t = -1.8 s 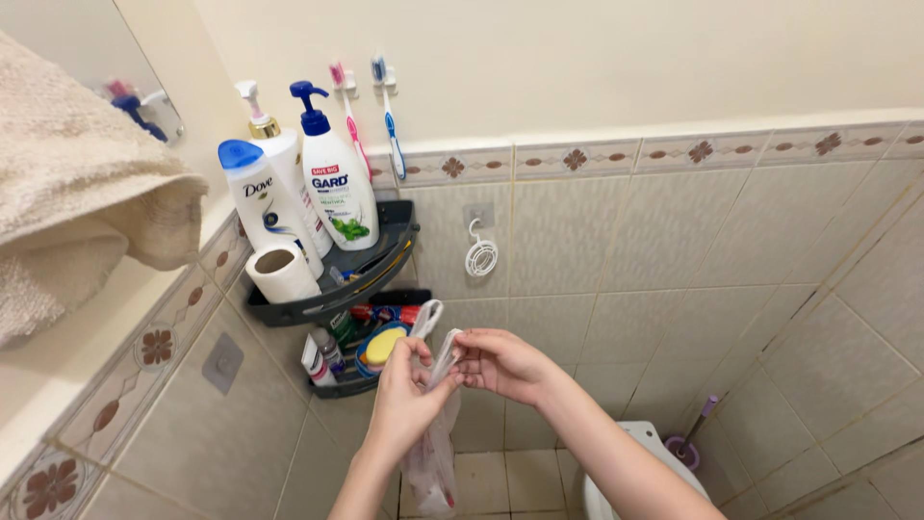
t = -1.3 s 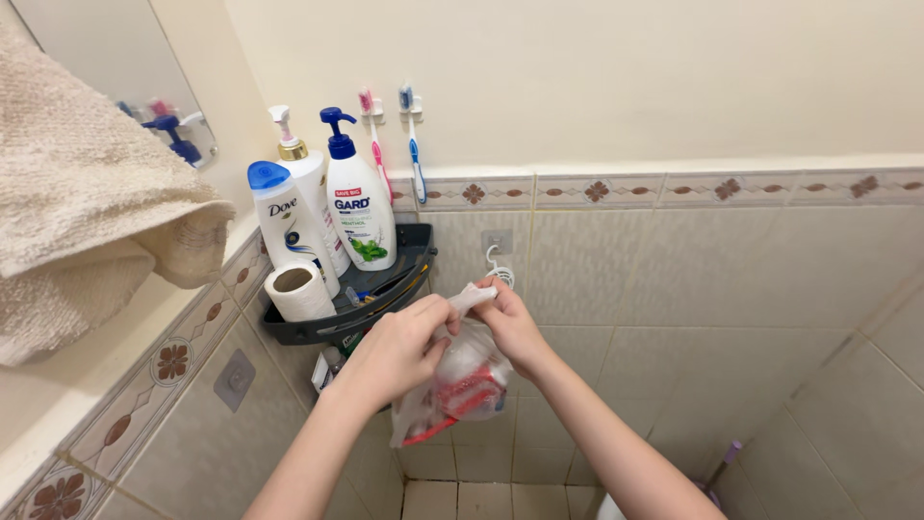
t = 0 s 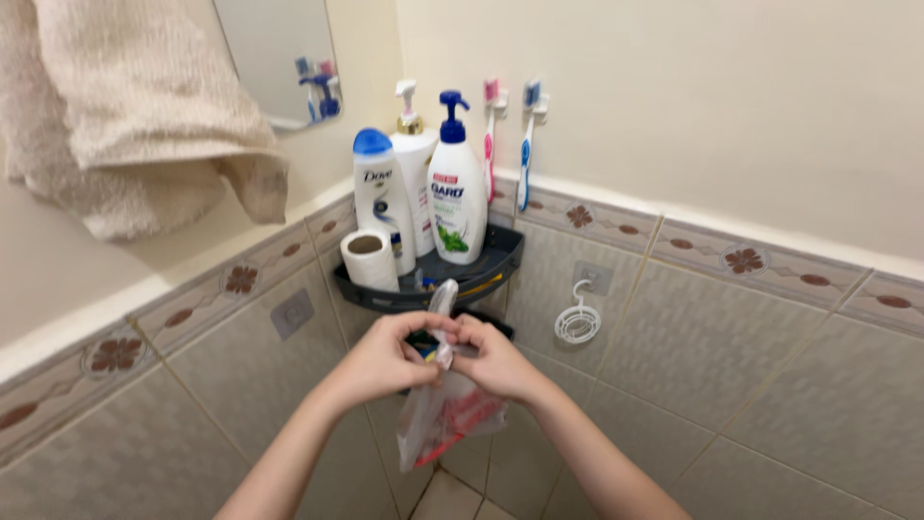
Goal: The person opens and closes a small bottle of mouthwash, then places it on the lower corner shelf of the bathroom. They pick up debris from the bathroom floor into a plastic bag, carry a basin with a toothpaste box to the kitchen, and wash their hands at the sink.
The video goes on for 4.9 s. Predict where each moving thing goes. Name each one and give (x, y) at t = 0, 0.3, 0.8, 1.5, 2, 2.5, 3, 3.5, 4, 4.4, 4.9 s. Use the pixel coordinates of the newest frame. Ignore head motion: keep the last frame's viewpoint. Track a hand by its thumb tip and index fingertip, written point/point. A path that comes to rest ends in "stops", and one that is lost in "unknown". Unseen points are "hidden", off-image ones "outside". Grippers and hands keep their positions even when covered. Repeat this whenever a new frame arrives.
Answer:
clear plastic bag of debris: (448, 409) (420, 435) (407, 429) (416, 439) (419, 421) (431, 448) (449, 480) (404, 515) outside outside outside
left hand: (440, 366)/(454, 335) (415, 385)/(430, 344) (405, 365)/(411, 352) (413, 368)/(409, 359) (386, 384)/(382, 375) (419, 405)/(418, 387) (444, 419)/(450, 419) (409, 450)/(408, 457) (357, 467)/(365, 481) (366, 474)/(358, 500) outside
right hand: (441, 361)/(445, 354) (422, 383)/(420, 370) (419, 371)/(418, 364) (442, 377)/(437, 372) (455, 404)/(449, 402) (480, 371)/(465, 385) (456, 381)/(444, 389) (424, 419)/(414, 421) (406, 448)/(394, 442) (464, 494)/(448, 492) outside

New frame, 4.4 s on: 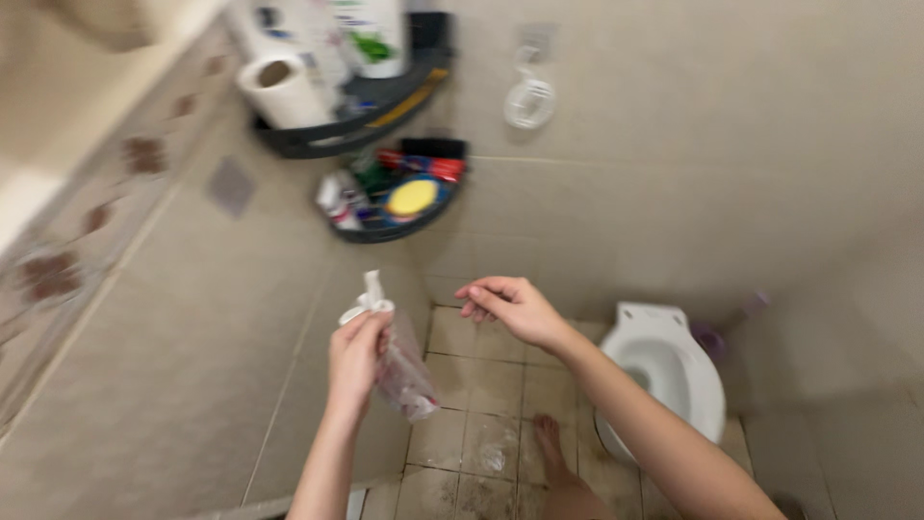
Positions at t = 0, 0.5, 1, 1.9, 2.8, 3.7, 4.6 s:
clear plastic bag of debris: (401, 368) (510, 437) (651, 491) outside (662, 506) (530, 336) outside
mauve plastic basin: hidden outside outside outside outside (674, 431) (462, 438)
red Closeup toothpaste box: hidden outside outside outside outside (663, 408) (452, 430)
left hand: (383, 314)/(386, 334) (523, 381)/(514, 401) (666, 459)/(655, 478) (686, 517)/outside (662, 475)/(649, 488) (574, 377)/(562, 355) outside
right hand: (476, 291)/(460, 298) (596, 421)/(564, 422) outside outside outside outside/(808, 502) (524, 441)/(460, 398)

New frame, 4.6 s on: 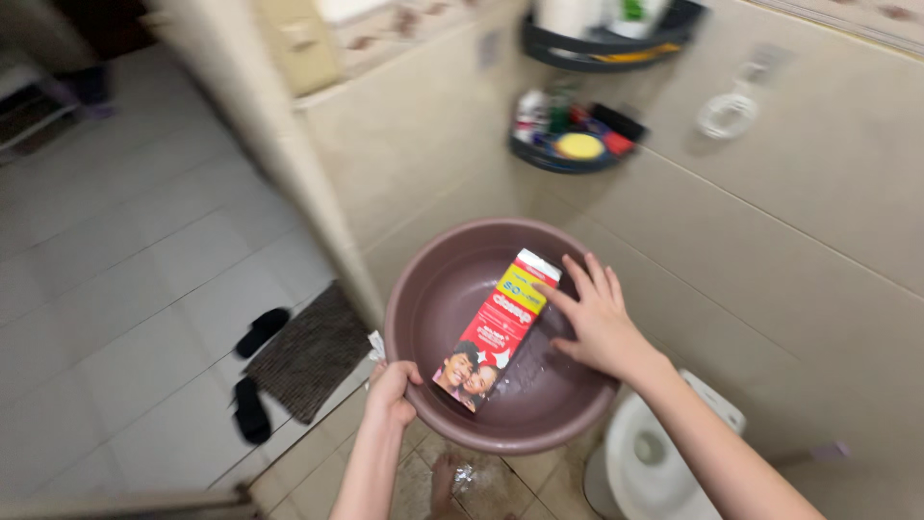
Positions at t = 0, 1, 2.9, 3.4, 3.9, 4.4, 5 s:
clear plastic bag of debris: (377, 348) (174, 393) (51, 280) (19, 285) (2, 293) outside outside
mauve plastic basin: (502, 335) (321, 360) (301, 245) (259, 283) (229, 284) (195, 266) (169, 199)
red Closeup toothpaste box: (497, 329) (309, 359) (298, 249) (260, 283) (229, 280) (193, 269) (165, 201)
left hand: (417, 375)/(410, 347) (220, 408)/(223, 377) (137, 314)/(155, 279) (89, 330)/(121, 297) (72, 324)/(89, 313) (41, 325)/(63, 317) (47, 237)/(52, 232)
right hand: (557, 347)/(534, 282) (323, 350)/(303, 312) outside (240, 46)/outside (277, 33)/(341, 31) (228, 105)/(208, 45) (118, 119)/(115, 104)

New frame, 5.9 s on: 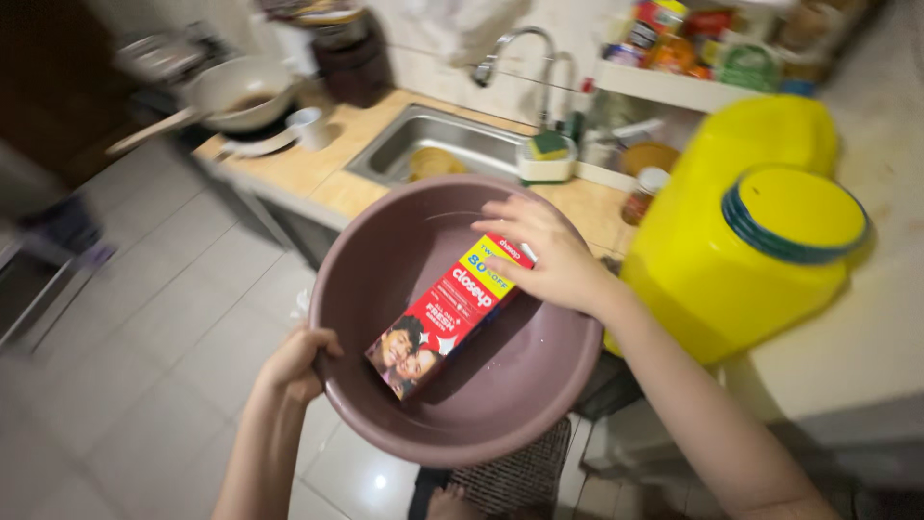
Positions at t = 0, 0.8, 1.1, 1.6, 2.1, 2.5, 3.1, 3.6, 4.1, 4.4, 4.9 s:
clear plastic bag of debris: (302, 306) (386, 236) (426, 218) (451, 237) (446, 249) (443, 238) hidden hidden hidden hidden hidden
mauve plastic basin: (455, 321) (507, 282) (532, 224) (536, 209) (530, 203) (538, 201) (538, 201) hidden hidden hidden hidden
red Closeup toothpaste box: (452, 313) (519, 291) (541, 239) (544, 232) (541, 227) (543, 225) (543, 225) hidden hidden hidden hidden
left hand: (337, 347)/(351, 317) (386, 191)/(397, 212) (429, 160)/(432, 182) (461, 184)/(456, 197) (461, 219)/(463, 210) (492, 193)/(483, 187) outside outside unknown
right hand: (491, 266)/(479, 227) (607, 329)/(622, 299) (592, 280)/(621, 270) (571, 274)/(596, 278) (570, 272)/(592, 284) (596, 299)/(610, 302) outside outside outside outside outside

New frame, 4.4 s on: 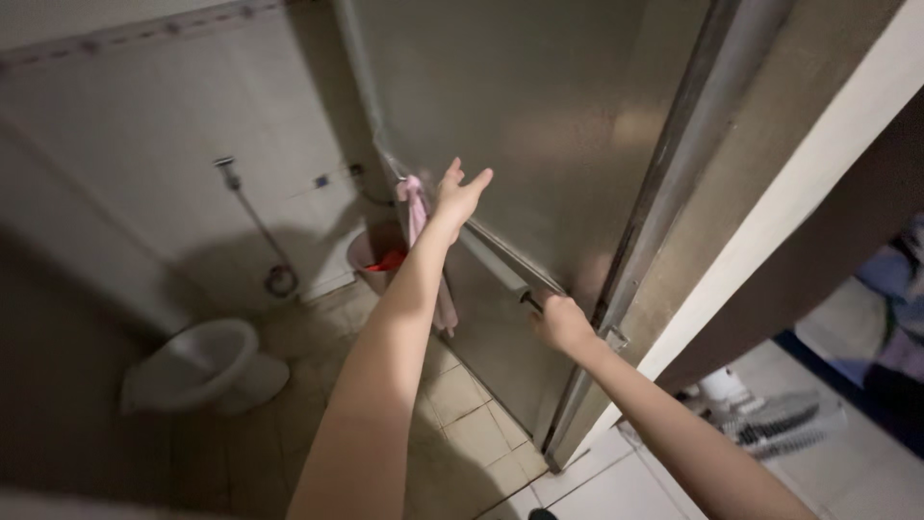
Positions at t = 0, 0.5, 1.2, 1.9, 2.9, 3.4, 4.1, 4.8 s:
frosted bathroom door: (520, 195) (526, 180) (523, 173) (528, 168) (501, 186) (445, 186) (458, 186) (397, 198)
left hand: (493, 170)/(456, 153) (543, 175)/(499, 143) (539, 166)/(494, 135) (544, 164)/(498, 132) (519, 175)/(465, 148) (422, 226)/(389, 192) (201, 397)/(152, 390) (162, 441)/(117, 427)
right hand: (532, 315)/(539, 299) (524, 302)/(538, 308) (530, 310)/(546, 300) (535, 308)/(549, 299) (544, 329)/(547, 289) (505, 227)/(462, 197) (409, 311)/(379, 282) (365, 348)/(348, 307)

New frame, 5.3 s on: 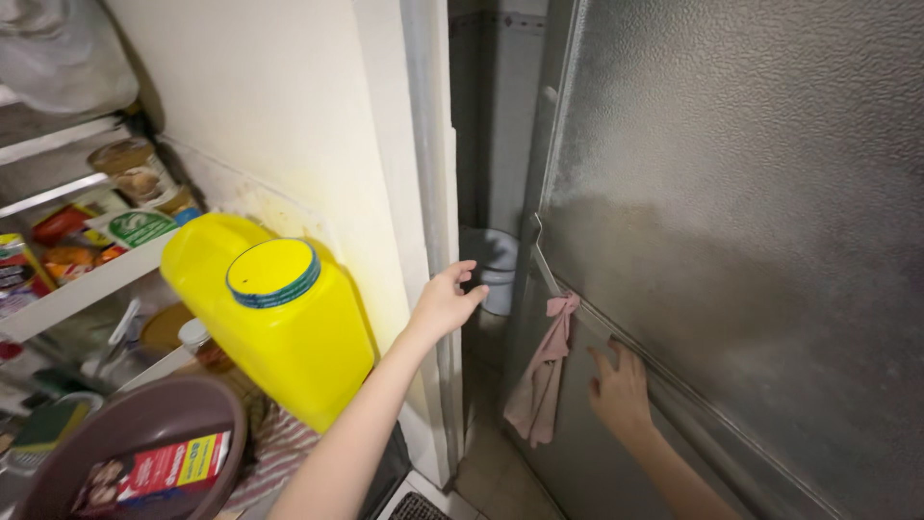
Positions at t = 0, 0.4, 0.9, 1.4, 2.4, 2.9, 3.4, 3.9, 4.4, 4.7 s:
frosted bathroom door: (722, 267) (703, 281) (686, 286) (693, 290) (693, 290) (693, 290) hidden hidden hidden hidden
left hand: (484, 288)/(469, 262) (466, 295)/(450, 267) (455, 300)/(437, 275) (418, 310)/(431, 329) (244, 502)/(241, 492) outside outside outside outside outside/(29, 480)
right hand: (596, 382)/(594, 347) (584, 376)/(587, 348) (570, 398)/(569, 369) (495, 357)/(492, 327) (300, 478)/(273, 492) outside (23, 505)/(35, 469) (54, 439)/(73, 394) outside/(4, 497) outside

